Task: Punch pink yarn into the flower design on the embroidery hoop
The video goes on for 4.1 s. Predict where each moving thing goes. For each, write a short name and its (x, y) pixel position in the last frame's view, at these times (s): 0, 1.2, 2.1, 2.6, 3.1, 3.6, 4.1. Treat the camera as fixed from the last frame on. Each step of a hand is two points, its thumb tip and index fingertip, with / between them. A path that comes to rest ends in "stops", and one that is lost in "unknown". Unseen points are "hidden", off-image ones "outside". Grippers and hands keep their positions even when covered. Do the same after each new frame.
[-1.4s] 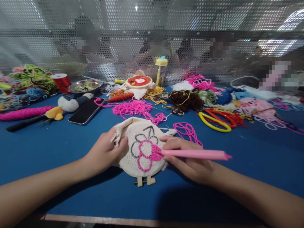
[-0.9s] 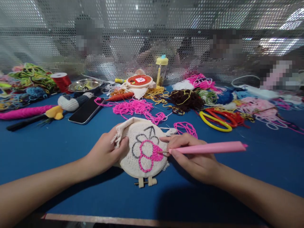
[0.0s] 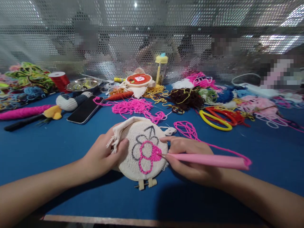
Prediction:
embroidery hoop with pink flower design: (142, 151) (143, 151) (143, 151) (143, 152) (145, 140) (142, 140) (142, 140)
pink punch needle: (204, 159) (203, 158) (206, 152) (199, 155) (188, 170) (195, 159) (203, 158)
left hand: (127, 140)/(133, 126) (127, 140)/(132, 123) (128, 139)/(133, 124) (127, 141)/(135, 123) (135, 144)/(135, 125) (128, 137)/(130, 130) (128, 137)/(129, 133)
right hand: (166, 156)/(171, 163) (166, 157)/(167, 160) (168, 157)/(172, 163) (163, 158)/(170, 161) (162, 155)/(158, 156) (166, 159)/(163, 156) (170, 151)/(169, 153)

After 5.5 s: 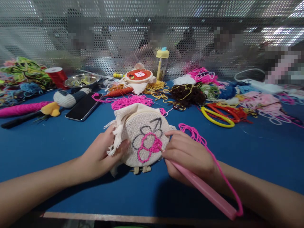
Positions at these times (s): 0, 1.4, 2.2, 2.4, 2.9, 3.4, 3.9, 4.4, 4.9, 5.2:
pink punch needle: (199, 186) (213, 189) (201, 176) (213, 175) (222, 175) (208, 181) (184, 178) (219, 152) (218, 156) (207, 162)
left hand: (128, 141)/(132, 138) (127, 137)/(126, 141) (126, 135)/(128, 133) (126, 134)/(128, 132) (126, 134)/(128, 132) (126, 135)/(125, 138) (126, 138)/(130, 134) (127, 134)/(127, 135) (127, 135)/(129, 133) (127, 135)/(128, 136)
right hand: (166, 154)/(167, 161) (168, 154)/(174, 164) (162, 156)/(169, 161) (169, 154)/(174, 164) (173, 153)/(182, 166) (167, 153)/(169, 161) (162, 154)/(156, 154) (175, 151)/(171, 149) (178, 151)/(174, 152) (169, 154)/(167, 155)

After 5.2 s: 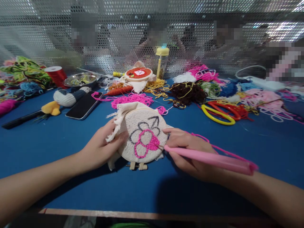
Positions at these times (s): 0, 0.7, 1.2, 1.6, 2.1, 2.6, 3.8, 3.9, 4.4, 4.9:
embroidery hoop with pink flower design: (143, 135) (144, 135) (146, 136) (145, 135) (150, 132) (147, 133) (149, 134) stops
pink punch needle: (207, 158) (205, 168) (202, 161) (186, 176) (183, 156) (189, 166) (219, 154) (218, 153) (214, 161) (189, 178)
loose loops of pink yarn: (200, 137) (200, 137) (200, 137) (200, 137) (200, 137) (202, 139) (217, 143) (218, 143) (207, 136) (214, 146)
left hand: (126, 133)/(128, 133) (126, 136)/(131, 130) (127, 138)/(133, 134) (130, 133)/(133, 127) (133, 140)/(137, 128) (133, 132)/(137, 121) (133, 134)/(135, 131) (133, 135)/(135, 130) (132, 135)/(130, 135) (128, 144)/(128, 143)
right hand: (168, 151)/(167, 152) (166, 149)/(165, 154) (165, 151)/(166, 157) (165, 150)/(159, 155) (162, 150)/(163, 151) (166, 150)/(158, 152) (174, 146)/(173, 150) (174, 146)/(173, 149) (171, 146)/(172, 153) (167, 157)/(176, 169)

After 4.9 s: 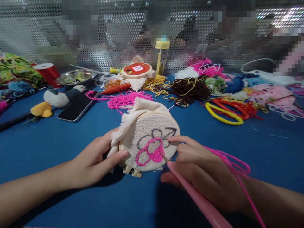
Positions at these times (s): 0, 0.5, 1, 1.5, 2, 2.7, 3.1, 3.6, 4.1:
pink punch needle: (197, 199) (202, 202) (221, 187) (239, 172) (228, 182) (203, 180) (239, 169) (239, 162) (217, 172)
loose loops of pink yarn: (230, 162) (240, 170) (235, 162) (247, 162) (238, 162) (237, 171) (244, 162) (251, 162) (237, 162)
left hand: (124, 153)/(123, 151) (124, 152)/(127, 146) (127, 143)/(133, 132) (128, 141)/(134, 132) (128, 141)/(134, 131) (128, 154)/(134, 129) (128, 144)/(134, 122) stops
right hand: (169, 171)/(180, 184) (165, 161)/(171, 171) (165, 163)/(170, 166) (179, 155)/(179, 159) (174, 156)/(175, 164) (161, 159)/(166, 159) (184, 153)/(186, 165) (195, 146)/(181, 159) (168, 156)/(171, 159)

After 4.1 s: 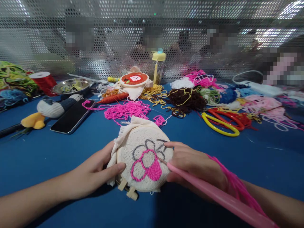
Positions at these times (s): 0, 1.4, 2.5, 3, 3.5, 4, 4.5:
embroidery hoop with pink flower design: (144, 157) (143, 164) (145, 164) (146, 165) stops
pink punch needle: (219, 196) (221, 170) (195, 199) (209, 192) (224, 184) (188, 199) (222, 188)
loose loops of pink yarn: (237, 187) (242, 171) (225, 187) (233, 178) (242, 169) (222, 192) (250, 184)
left hand: (124, 162)/(130, 136) (120, 157)/(127, 134) (122, 163)/(130, 135) stops
right hand: (166, 176)/(170, 178) (178, 165)/(177, 163) (162, 168)/(166, 174) unknown

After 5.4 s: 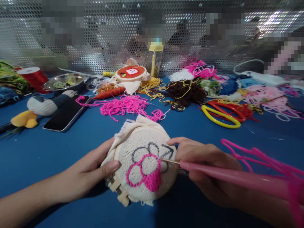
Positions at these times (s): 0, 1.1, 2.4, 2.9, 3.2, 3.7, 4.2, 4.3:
embroidery hoop with pink flower design: (144, 163) (144, 163) (141, 101) (145, 97) (144, 101) stops
pink punch needle: (237, 180) hidden (159, 121) (167, 109) (162, 103) (180, 91) (178, 100) (178, 101)
loose loops of pink yarn: (271, 168) hidden (171, 124) (177, 116) (172, 109) (187, 97) (184, 106) (183, 107)
left hand: (118, 160)/(125, 133) (120, 173)/(125, 132) (133, 114)/(132, 112) (134, 101)/(124, 92) (137, 106)/(136, 97) stops

